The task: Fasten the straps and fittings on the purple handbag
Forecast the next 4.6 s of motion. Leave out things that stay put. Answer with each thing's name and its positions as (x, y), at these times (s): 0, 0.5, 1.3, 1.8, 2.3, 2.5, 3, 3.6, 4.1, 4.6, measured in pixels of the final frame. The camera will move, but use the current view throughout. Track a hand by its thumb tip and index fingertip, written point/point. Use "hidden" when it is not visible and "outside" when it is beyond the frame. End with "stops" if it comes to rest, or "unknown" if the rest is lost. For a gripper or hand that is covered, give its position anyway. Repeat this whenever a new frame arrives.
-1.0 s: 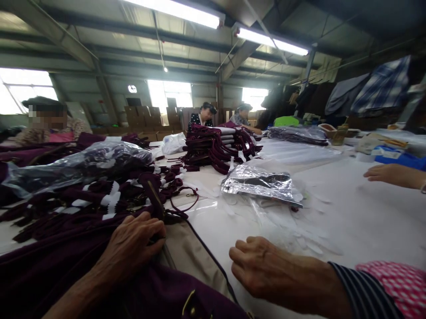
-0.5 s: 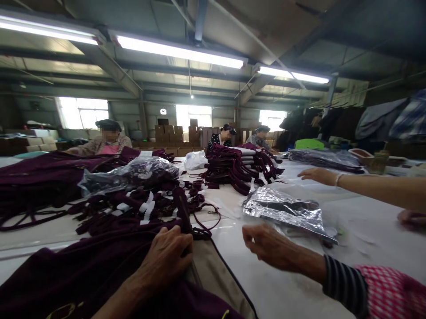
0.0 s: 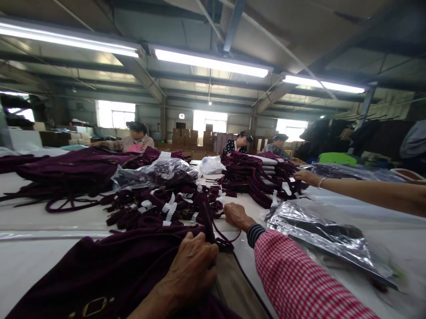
purple handbag with gold buckles: (146, 279) (146, 279) (146, 279) (146, 279) (146, 279) (146, 279) (157, 308) outside stops
bundled purple strap with white wrap and clasps: (214, 206) (240, 227) (249, 241) (251, 241) (252, 243) (252, 243) (249, 243) (239, 241) stops
left hand: (209, 266)/(211, 267) (211, 262)/(213, 265) (210, 262)/(210, 265) (211, 264)/(211, 268) (211, 263)/(210, 268) (211, 262)/(209, 268) (209, 257)/(207, 265) (208, 253)/(207, 261) (210, 252)/(207, 260) (209, 259)/(209, 263)
right hand: (221, 214)/(225, 211) (271, 238)/(270, 241) (280, 311)/outside (304, 317)/outside outside outside (271, 288)/(273, 300) (237, 280)/(234, 282) (237, 280)/(237, 283) (233, 277)/(231, 279)

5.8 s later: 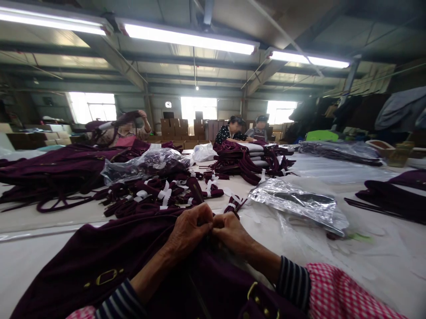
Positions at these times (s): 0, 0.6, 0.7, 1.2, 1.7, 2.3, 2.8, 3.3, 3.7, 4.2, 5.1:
bundled purple strap with white wrap and clasps: (232, 207) (232, 206) (231, 207) (228, 213) (223, 215) (226, 215) (228, 211) (231, 209) (230, 208) (230, 215) (235, 222)
left hand: (213, 223)/(210, 224) (212, 232)/(214, 235) (212, 232)/(214, 235) (210, 227)/(211, 230) (214, 219)/(214, 225) (214, 226)/(215, 231) (214, 232)/(216, 234) (215, 227)/(213, 233) (213, 227)/(212, 233) (208, 233)/(225, 232) (199, 239)/(209, 245)
right hand: (212, 234)/(208, 235) (217, 235)/(216, 232) (225, 241)/(221, 236) (229, 206)/(232, 214) (223, 211)/(223, 216) (215, 222)/(218, 229) (217, 228)/(218, 233) (219, 226)/(218, 235) (216, 225)/(220, 229) (229, 206)/(231, 213) (235, 224)/(233, 213)

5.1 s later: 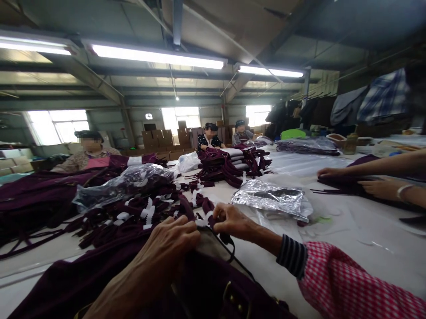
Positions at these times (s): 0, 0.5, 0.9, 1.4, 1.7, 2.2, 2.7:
purple handbag with gold buckles: (153, 285) (163, 279) (165, 267) (167, 282) (165, 280) (175, 277) (189, 290)
left hand: (180, 251)/(191, 255) (197, 245)/(203, 233) (186, 214)/(185, 220) (192, 210)/(187, 216) (190, 210)/(186, 216) (188, 210)/(184, 218) (196, 209)/(193, 207)
right hand: (217, 230)/(215, 219) (220, 270)/(220, 269) (205, 219)/(199, 214) (207, 218)/(203, 220) (211, 218)/(208, 221) (248, 247)/(246, 255) (289, 271)/(285, 275)

